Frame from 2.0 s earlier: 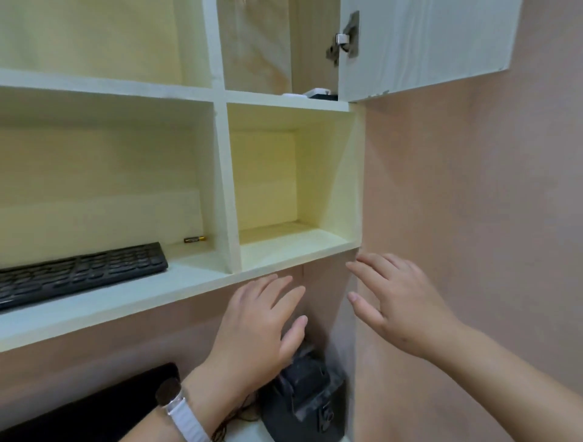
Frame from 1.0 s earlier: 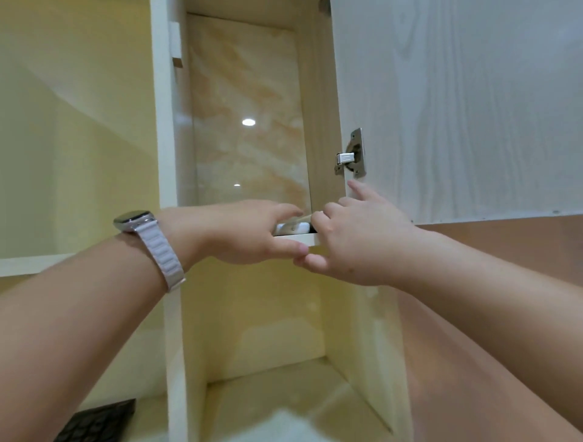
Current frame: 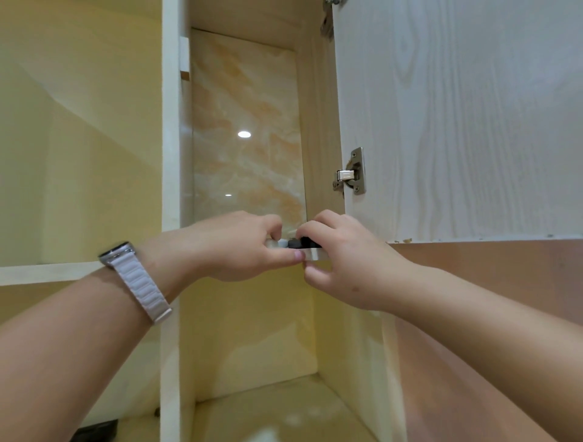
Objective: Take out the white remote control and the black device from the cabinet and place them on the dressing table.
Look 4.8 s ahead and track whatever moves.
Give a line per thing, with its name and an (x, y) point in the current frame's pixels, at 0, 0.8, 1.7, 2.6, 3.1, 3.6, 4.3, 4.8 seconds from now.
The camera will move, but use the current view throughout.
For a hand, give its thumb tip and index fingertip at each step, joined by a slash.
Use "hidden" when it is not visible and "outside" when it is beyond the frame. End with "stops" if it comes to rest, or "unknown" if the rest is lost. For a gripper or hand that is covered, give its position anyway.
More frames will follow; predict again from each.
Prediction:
small white remote with orange keypad: (281, 243) (269, 233) (197, 235) outside hidden hidden hidden hidden
flat black power bank: (308, 242) (305, 224) (350, 281) outside hidden hidden hidden hidden
left hand: (306, 252)/(276, 250) (275, 228)/(264, 222) (174, 264)/(177, 253) outside unknown
right hand: (302, 263)/(296, 241) (319, 212)/(317, 202) (351, 302)/(358, 286) outside unknown

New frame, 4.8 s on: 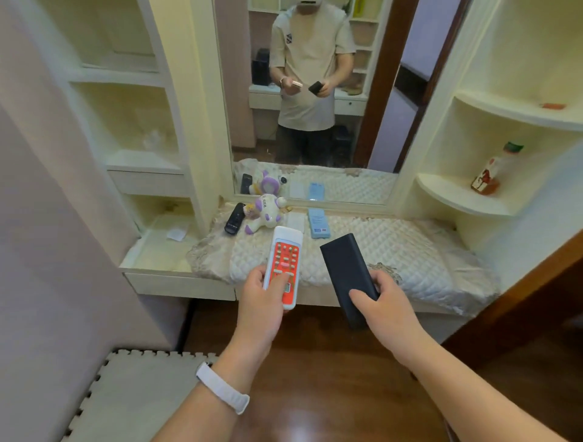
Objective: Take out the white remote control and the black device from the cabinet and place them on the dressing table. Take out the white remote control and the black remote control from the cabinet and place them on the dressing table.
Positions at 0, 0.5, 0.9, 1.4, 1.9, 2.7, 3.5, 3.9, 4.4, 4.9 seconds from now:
small white remote with orange keypad: (284, 266) (327, 221) (358, 201) (365, 198) (349, 204) (344, 206) (367, 196) (383, 190) hidden hidden
flat black power bank: (351, 278) (382, 257) (383, 235) (374, 238) (367, 242) (355, 240) (350, 226) (350, 226) hidden hidden
left hand: (286, 268)/(283, 264) (326, 229)/(326, 228) (350, 213)/(349, 212) (354, 215)/(351, 213) (346, 217)/(343, 217) (349, 221)/(344, 222) (351, 210)/(339, 204) (338, 230)/(319, 226) (292, 422)/(255, 421) unknown
right hand: (351, 289)/(354, 281) (381, 246)/(385, 242) (397, 218)/(399, 215) (389, 219)/(390, 219) (373, 221)/(374, 222) (365, 221)/(363, 221) (369, 199)/(361, 200) (347, 216)/(332, 212) (304, 359)/(272, 346) outside

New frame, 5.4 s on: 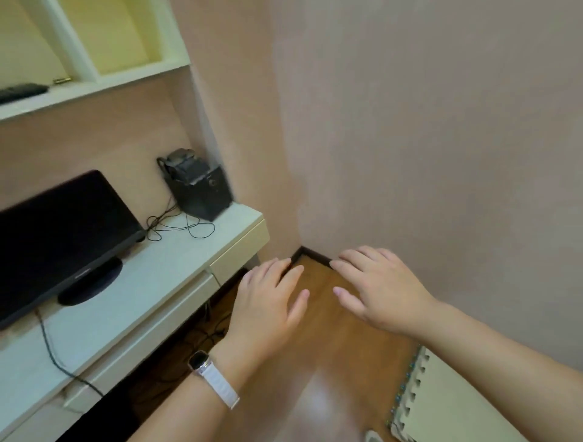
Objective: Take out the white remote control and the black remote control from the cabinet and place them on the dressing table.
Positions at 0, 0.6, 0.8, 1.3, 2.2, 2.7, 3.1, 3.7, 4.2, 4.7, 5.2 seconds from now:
left hand: (302, 293)/(297, 272) (294, 205)/(283, 190) (278, 197)/(267, 184) (217, 164)/(208, 153) (153, 75)/(143, 63) outside outside outside outside outside outside
right hand: (336, 289)/(339, 267) (325, 189)/(319, 178) (308, 183)/(302, 173) (248, 153)/(245, 148) (174, 53)/(172, 45) outside outside outside outside outside outside

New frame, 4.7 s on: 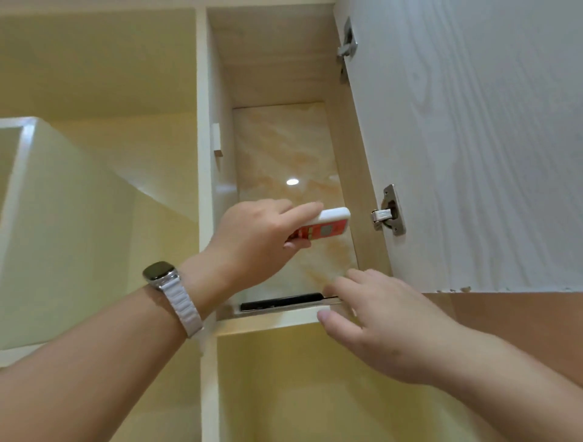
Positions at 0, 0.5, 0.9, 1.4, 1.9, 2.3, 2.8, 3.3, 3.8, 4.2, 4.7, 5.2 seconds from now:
white remote with orange face and top display: (314, 225) (288, 204) (287, 206) (282, 194) (289, 255) (308, 408) outside outside hidden hidden hidden hidden
slim black remote: (281, 302) (281, 302) (282, 301) (324, 272) (371, 320) outside outside hidden hidden hidden hidden hidden
left hand: (308, 238)/(319, 205) (287, 217)/(288, 186) (287, 218)/(284, 193) (291, 208)/(277, 192) (300, 267)/(286, 255) (331, 411)/(310, 402) outside unknown
right hand: (315, 305)/(323, 297) (269, 289)/(270, 274) (264, 303)/(275, 307) (307, 280)/(312, 272) (332, 302)/(335, 295) outside/(412, 425) outside unknown

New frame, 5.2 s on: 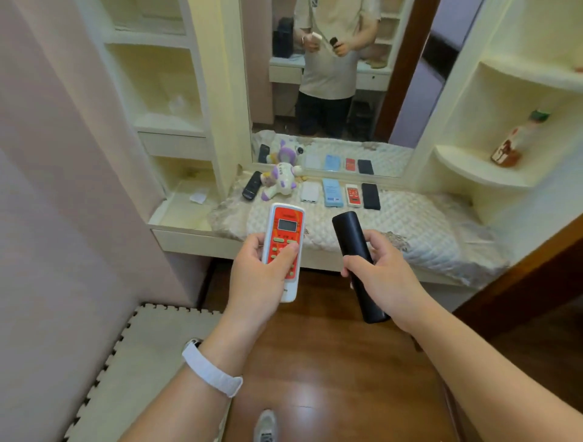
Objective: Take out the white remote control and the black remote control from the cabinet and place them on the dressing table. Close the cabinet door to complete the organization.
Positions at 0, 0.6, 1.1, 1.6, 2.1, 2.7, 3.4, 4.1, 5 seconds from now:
white remote with orange face and top display: (283, 252) (329, 198) (388, 188) (417, 189) (393, 186) (390, 192) (390, 196) (390, 196) hidden
slim black remote: (360, 267) (380, 198) (454, 177) (479, 173) (431, 177) (409, 185) (423, 175) (428, 173) hidden
left hand: (294, 241)/(285, 236) (338, 187)/(334, 186) (399, 179)/(394, 177) (428, 181)/(422, 184) (397, 177)/(394, 181) (393, 192)/(391, 190) (396, 184)/(395, 182) (358, 209)/(347, 205) outside
right hand: (342, 256)/(344, 240) (372, 202)/(377, 193) (431, 189)/(434, 181) (453, 187)/(453, 182) (421, 187)/(422, 185) (405, 195)/(404, 193) (409, 189)/(407, 189) (373, 196)/(363, 194) (197, 391)/(166, 382)

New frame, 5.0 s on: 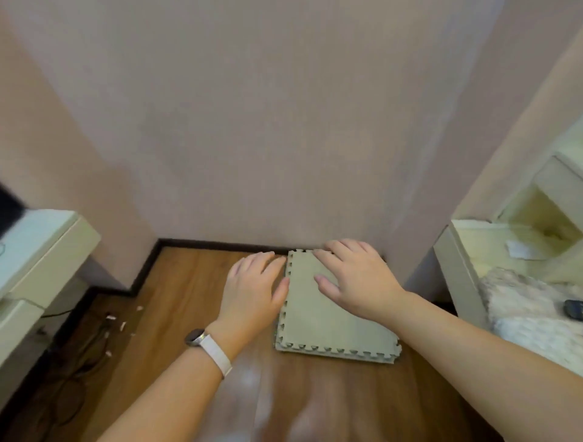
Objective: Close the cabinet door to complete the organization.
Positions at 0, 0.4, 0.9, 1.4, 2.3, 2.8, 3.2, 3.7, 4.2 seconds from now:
left hand: (283, 280)/(279, 263) (217, 235)/(210, 221) (144, 190)/(128, 180) (26, 201)/(13, 196) outside outside outside outside outside
right hand: (320, 276)/(323, 257) (261, 222)/(262, 211) (187, 170)/(182, 164) (70, 172)/(70, 167) outside outside outside outside outside

